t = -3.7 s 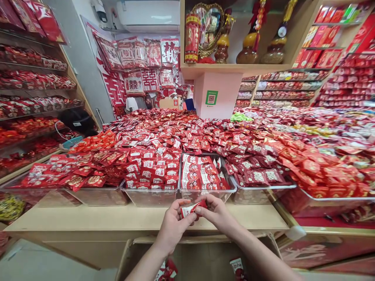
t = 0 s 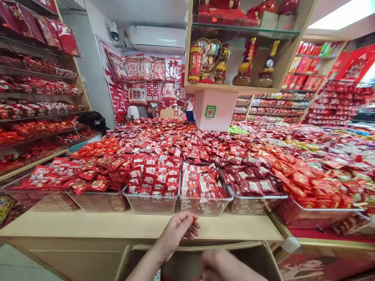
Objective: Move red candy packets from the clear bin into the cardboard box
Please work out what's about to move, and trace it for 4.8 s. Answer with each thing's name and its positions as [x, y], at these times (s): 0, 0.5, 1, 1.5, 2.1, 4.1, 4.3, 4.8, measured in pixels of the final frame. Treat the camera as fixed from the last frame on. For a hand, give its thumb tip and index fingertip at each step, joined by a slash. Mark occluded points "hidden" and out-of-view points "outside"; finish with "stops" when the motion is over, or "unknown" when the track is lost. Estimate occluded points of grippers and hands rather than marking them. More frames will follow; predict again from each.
red and white candy packet: hidden [194, 220] [198, 216] [225, 184] [221, 179] hidden hidden hidden
red candy packet with cartoon couple: hidden outside outside hidden hidden [195, 264] [195, 223] [198, 219]
left hand: [192, 214]/[197, 219] [201, 225]/[199, 212] [194, 213]/[195, 211] [198, 219]/[197, 219] [198, 221]/[198, 220] [191, 214]/[196, 220] [191, 215]/[196, 214] [196, 216]/[198, 215]
right hand: [203, 257]/[204, 264] [197, 218]/[197, 220] [203, 217]/[204, 215] [230, 182]/[232, 186] [223, 175]/[225, 178] [196, 257]/[198, 256] [200, 220]/[205, 224] [203, 213]/[206, 222]

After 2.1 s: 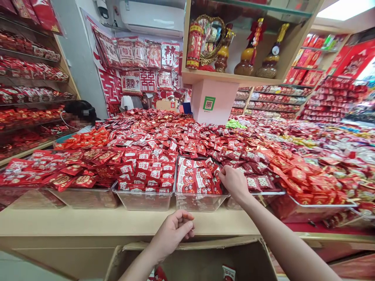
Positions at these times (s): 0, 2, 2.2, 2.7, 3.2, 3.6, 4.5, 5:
red candy packet with cartoon couple: hidden [189, 269] [190, 225] [193, 221] [191, 223] [211, 188] [190, 218] [190, 217]
left hand: [194, 223]/[194, 221] [186, 215]/[191, 221] [186, 216]/[191, 214] [192, 217]/[193, 216] [192, 221]/[187, 209] [185, 212]/[187, 209] [190, 217]/[190, 213] [191, 216]/[190, 213]
right hand: [220, 173]/[223, 176] [190, 260]/[193, 259] [196, 222]/[201, 225] [199, 213]/[202, 223] [198, 223]/[201, 227] [219, 193]/[217, 195] [206, 174]/[205, 172] [201, 166]/[199, 163]

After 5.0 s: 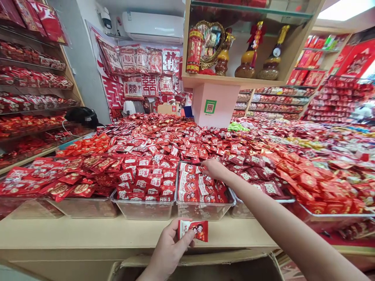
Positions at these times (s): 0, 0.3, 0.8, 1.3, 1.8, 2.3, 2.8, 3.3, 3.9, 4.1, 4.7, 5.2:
left hand: [194, 229]/[193, 225] [193, 229]/[192, 224] [190, 227]/[191, 222] [189, 226]/[191, 216] [188, 225]/[191, 218] stops
right hand: [204, 172]/[202, 168] [202, 172]/[201, 168] [200, 180]/[200, 180] [203, 216]/[200, 216] [207, 178]/[206, 178] [207, 177]/[206, 177] [205, 173]/[206, 177] [204, 186]/[205, 178] [207, 185]/[206, 180] [207, 187]/[207, 187] [208, 177]/[205, 177] [207, 172]/[201, 172]

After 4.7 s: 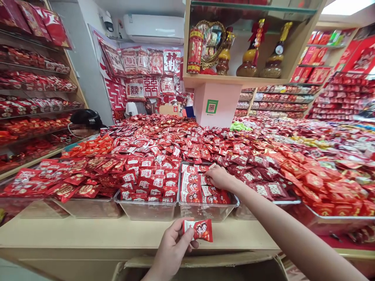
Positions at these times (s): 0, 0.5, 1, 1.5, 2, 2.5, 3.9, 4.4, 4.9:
red candy packet with cartoon couple: [198, 229] [199, 231] [195, 225] [195, 232] [195, 232] [194, 227] [188, 170] stops
left hand: [193, 229]/[195, 222] [193, 228]/[195, 222] [190, 224]/[193, 222] [190, 226]/[192, 228] [190, 225]/[192, 227] [184, 224]/[187, 221] [190, 228]/[191, 227] [201, 262]/[205, 262] outside
right hand: [210, 178]/[207, 178] [209, 173]/[203, 173] [198, 218]/[194, 211] [195, 172]/[192, 171] [192, 169]/[187, 167] [197, 227]/[196, 225] [187, 171]/[185, 168] unknown

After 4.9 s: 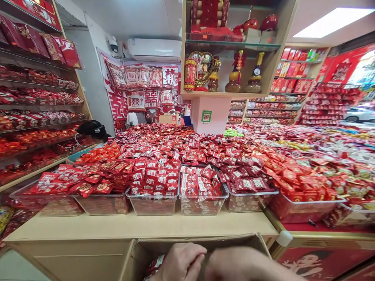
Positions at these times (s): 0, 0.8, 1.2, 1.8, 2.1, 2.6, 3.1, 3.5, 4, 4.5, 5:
left hand: [203, 258]/[215, 255] [203, 184]/[202, 183] [205, 183]/[200, 182] [194, 173]/[191, 172] [190, 175]/[191, 177] [190, 178]/[191, 182] [191, 182]/[190, 182] [191, 179]/[191, 176] [196, 178]/[192, 172] [202, 170]/[196, 175] [203, 172]/[204, 170]

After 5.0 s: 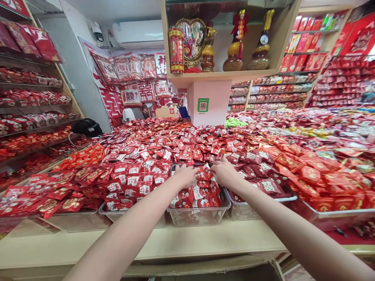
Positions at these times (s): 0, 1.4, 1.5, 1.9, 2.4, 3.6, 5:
red and white candy packet: hidden hidden hidden hidden outside [179, 240] [175, 249]

